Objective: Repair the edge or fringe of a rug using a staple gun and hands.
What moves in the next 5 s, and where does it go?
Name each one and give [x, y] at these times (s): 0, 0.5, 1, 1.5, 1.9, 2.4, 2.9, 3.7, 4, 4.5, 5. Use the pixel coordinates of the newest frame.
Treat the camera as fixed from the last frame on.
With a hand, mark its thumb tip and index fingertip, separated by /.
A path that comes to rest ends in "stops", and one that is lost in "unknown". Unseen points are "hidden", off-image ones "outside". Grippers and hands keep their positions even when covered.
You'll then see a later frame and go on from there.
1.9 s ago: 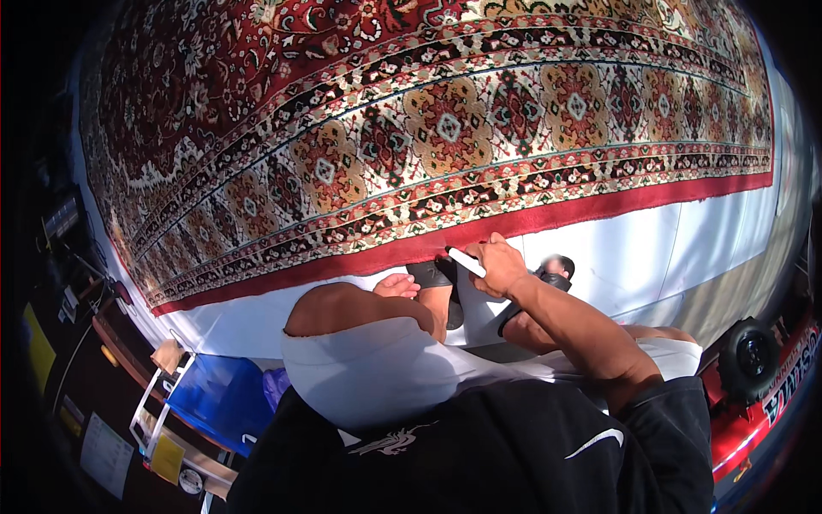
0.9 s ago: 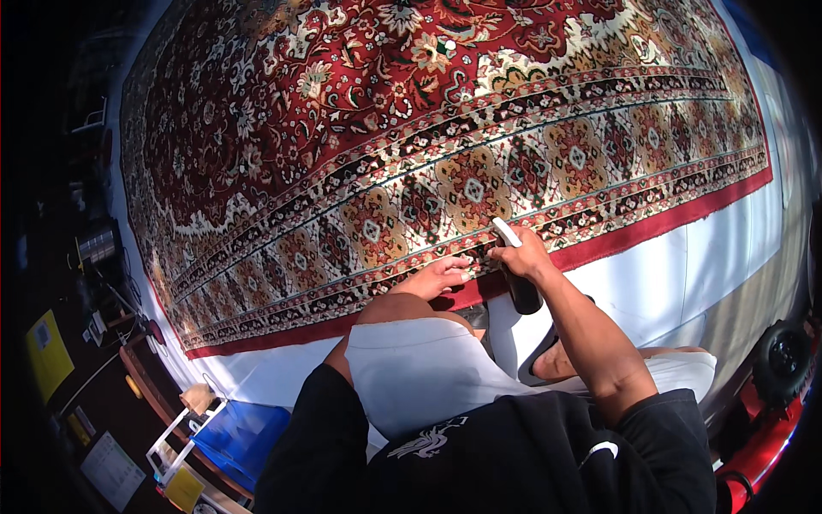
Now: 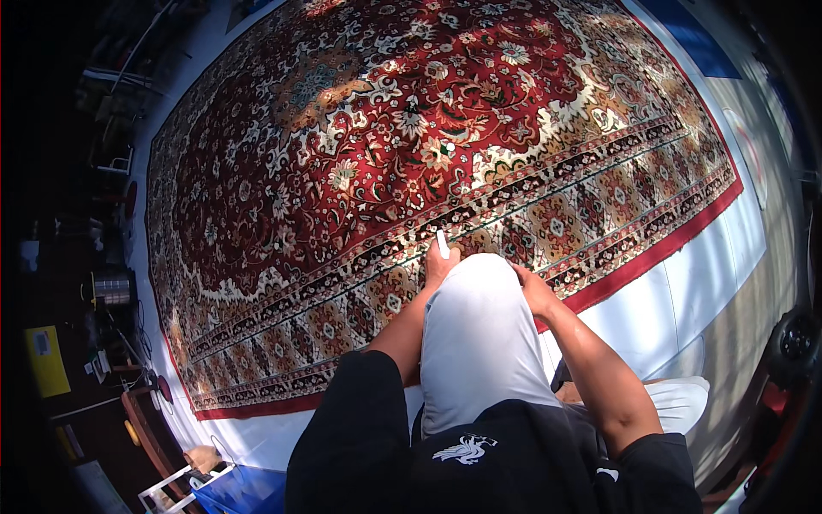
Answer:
black spray bottle with white trigger head: [444, 254] [452, 253] [443, 218] [459, 211] [460, 235] [453, 251] [448, 294] [500, 278] [562, 290] [606, 327] [604, 320]
left hand: [470, 245]/[462, 238] [460, 215]/[454, 225] [450, 179]/[441, 183] [473, 179]/[464, 182] [482, 221]/[472, 219] [466, 263]/[459, 264] [455, 303]/[448, 299] [518, 281]/[508, 282] [576, 282]/[571, 280] [519, 282]/[521, 287] [472, 321]/[473, 318]
right hand: [516, 279]/[513, 272] [682, 362]/[693, 346] [662, 378]/[671, 363] [660, 378]/[670, 362] [656, 385]/[664, 369] [586, 373]/[593, 359] [600, 293]/[595, 304] [530, 317]/[549, 299] [551, 287]/[556, 269] [601, 327]/[601, 316] [597, 318]/[593, 308]

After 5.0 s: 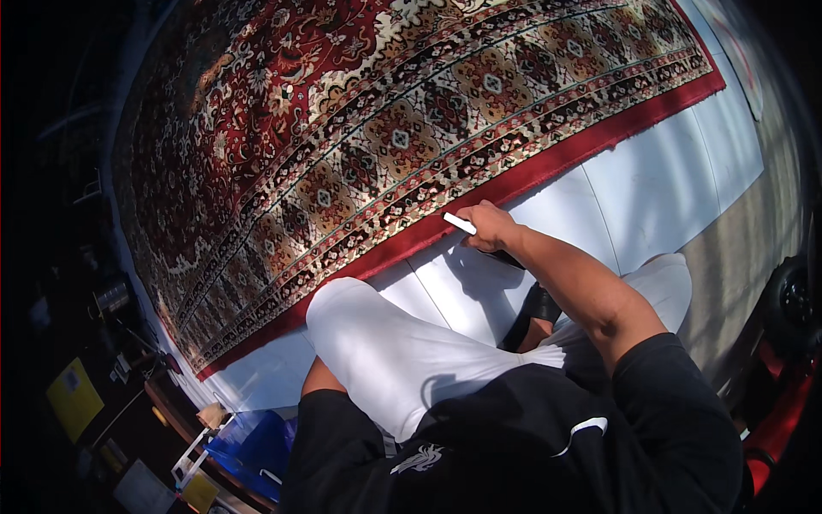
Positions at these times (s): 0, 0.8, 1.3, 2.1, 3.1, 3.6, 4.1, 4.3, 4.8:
black spray bottle with white trigger head: [483, 242] [543, 239] [567, 231] [447, 251] [504, 181] [493, 162] [486, 133] [458, 116] [354, 114]
large red patterned rug: [334, 135] [363, 153] [372, 133] [326, 187] [323, 61] stops
left hand: [333, 255]/[339, 252] [436, 239]/[450, 238] [443, 235]/[450, 236] [333, 300]/[338, 288] [389, 256]/[394, 255] [379, 126]/[385, 128] [412, 97]/[417, 102] [430, 107]/[431, 83] [357, 70]/[355, 73]
right hand: [470, 240]/[466, 228] [522, 233]/[521, 225] [544, 225]/[545, 213] [430, 265]/[425, 251] [473, 175]/[475, 161] [463, 139]/[476, 131] [452, 113]/[467, 107] [408, 88]/[426, 90] [491, 91]/[491, 100]

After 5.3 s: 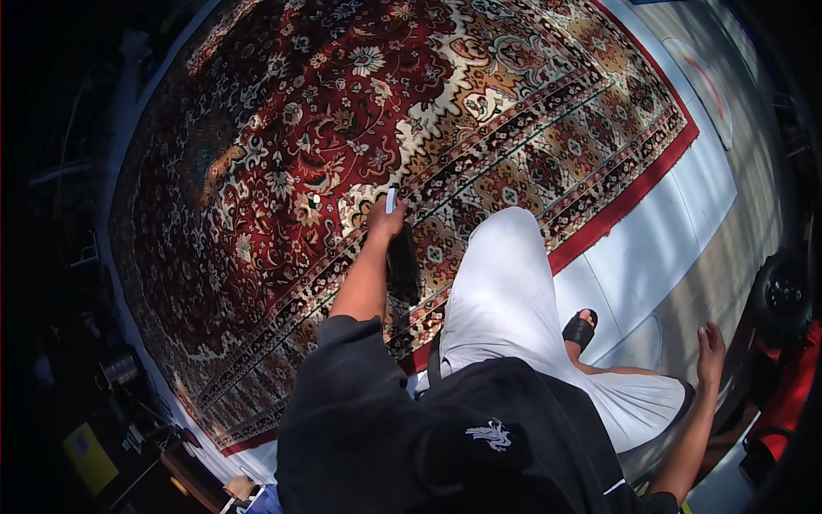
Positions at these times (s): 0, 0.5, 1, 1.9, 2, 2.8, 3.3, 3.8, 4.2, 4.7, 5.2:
black spray bottle with white trigger head: [398, 235] [409, 227] [460, 180] [564, 266] [568, 259] [550, 318] [587, 293] [590, 263] [573, 261] [623, 232] [602, 189]
large red patterned rug: [347, 180] [347, 180] [347, 180] [347, 180] [347, 180] [347, 180] [347, 180] [347, 180] [347, 180] [347, 180] [404, 162]
left hand: [403, 201]/[397, 206] [419, 200]/[412, 202] [466, 140]/[459, 148] [592, 341]/[571, 333] [589, 356]/[571, 350] [568, 390]/[567, 388] [587, 375]/[579, 369] [579, 356]/[567, 356] [569, 349]/[571, 346] [579, 284]/[577, 288] [488, 239]/[487, 250]
right hand: [695, 330]/[700, 322] [695, 383]/[676, 372] [689, 350]/[675, 348] [536, 248]/[544, 244] [542, 244]/[550, 238] [545, 321]/[544, 307] [570, 288]/[574, 278] [571, 256]/[576, 246] [556, 265]/[557, 244] [607, 228]/[608, 216] [590, 186]/[588, 178]

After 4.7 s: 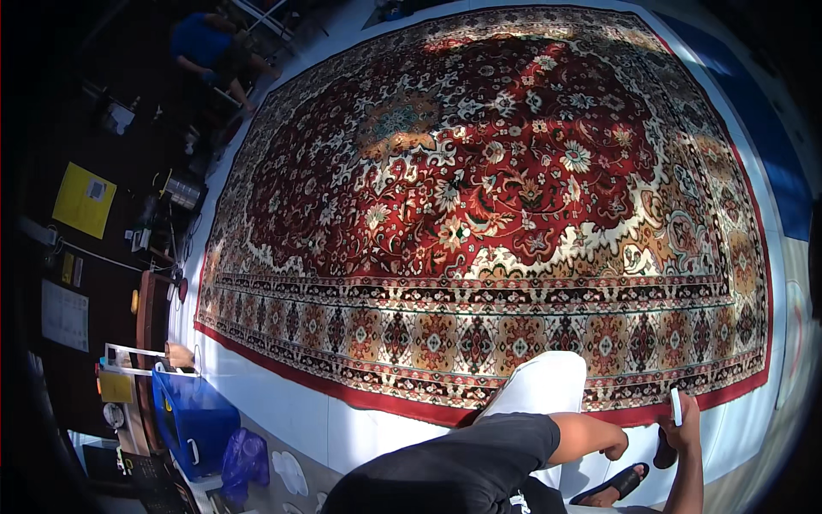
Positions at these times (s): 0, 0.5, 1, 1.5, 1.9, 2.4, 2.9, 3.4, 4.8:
black spray bottle with white trigger head: [669, 430] [677, 389] [685, 397] [680, 415] [692, 426] [694, 420] [697, 410] [710, 373] [669, 249]
large red patterned rug: [482, 218] [556, 257] [599, 286] [620, 305] [527, 227] stops
left hand: [600, 453]/[595, 454] [568, 366]/[558, 375] [573, 400]/[573, 398] [619, 418]/[617, 417] [641, 415]/[641, 417] [656, 430]/[651, 428] [696, 420]/[692, 399] [732, 371]/[727, 336] [692, 242]/[686, 234]
right hand: [661, 419]/[668, 410] [670, 381]/[673, 374] [678, 395]/[677, 384] [674, 422]/[676, 405] [686, 425]/[687, 415] [686, 416]/[687, 404] [693, 389]/[692, 387] unknown

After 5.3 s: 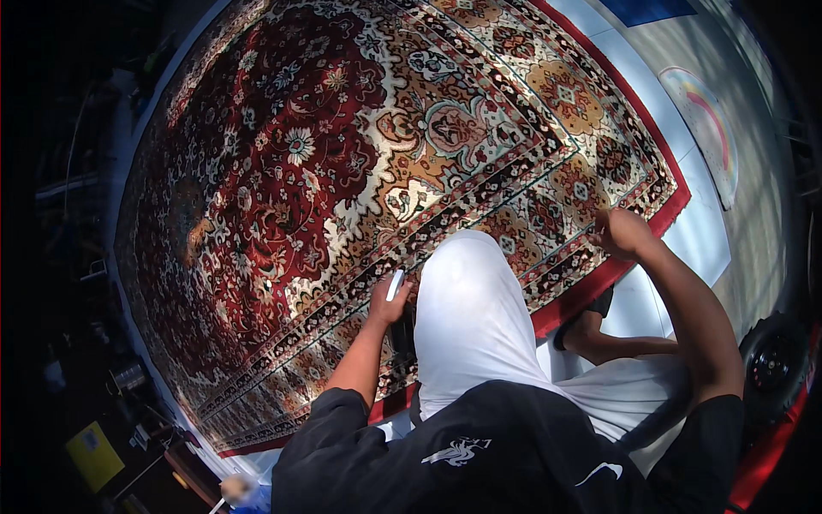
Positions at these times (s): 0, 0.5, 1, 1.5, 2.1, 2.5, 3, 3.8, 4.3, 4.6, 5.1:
black spray bottle with white trigger head: [401, 312] [381, 269] [396, 325] [365, 272] [387, 230] [435, 197] [494, 219] [467, 210] [464, 258] [467, 254] [553, 309]
left hand: [408, 283]/[402, 283] [379, 234]/[378, 241] [382, 290]/[376, 286] [346, 236]/[345, 239] [371, 190]/[370, 199] [414, 144]/[415, 158] [532, 181]/[497, 153] [495, 146]/[495, 146] [526, 152]/[519, 151] [517, 153]/[513, 152] [460, 142]/[469, 145]
right hand: [593, 242]/[602, 233] [545, 130]/[548, 126] [509, 103]/[506, 101] [655, 218]/[662, 221] [710, 300]/[709, 309] [473, 201]/[465, 150] [467, 226]/[471, 216] [453, 221]/[459, 212] [461, 267]/[463, 259] [466, 264]/[467, 255] [550, 315]/[543, 296]

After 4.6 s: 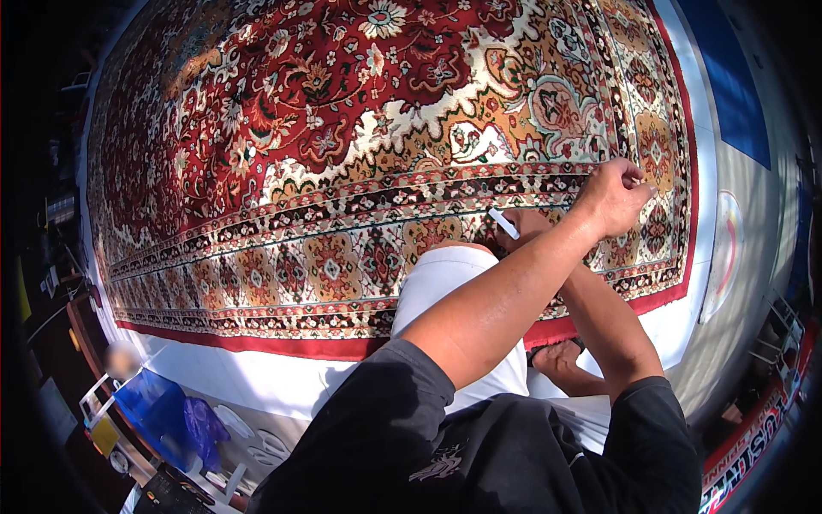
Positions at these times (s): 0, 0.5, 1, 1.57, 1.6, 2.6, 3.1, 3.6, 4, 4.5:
black spray bottle with white trigger head: [509, 231] [551, 327] [553, 361] [589, 353] [592, 351] [614, 369] [632, 344] [695, 342] [670, 316] [706, 293]
large red patterned rug: [366, 154] [366, 154] [366, 154] [366, 154] [366, 154] [366, 154] [366, 154] [366, 154] [366, 154] [501, 232]
left hand: [652, 189]/[638, 182] [614, 139]/[609, 145] [625, 171]/[621, 173] [630, 183]/[621, 181] [631, 183]/[622, 180] [620, 199]/[608, 193] [627, 228]/[616, 222] [597, 338]/[588, 337] [579, 329]/[558, 340] [584, 322]/[576, 319]
right hand: [503, 241]/[506, 232] [547, 331]/[547, 309] [551, 368]/[550, 348] [581, 362]/[585, 338] [584, 360]/[587, 336] [603, 361]/[610, 352] [622, 335]/[628, 319] [686, 343]/[694, 312] [670, 319]/[671, 308] [701, 299]/[699, 283]

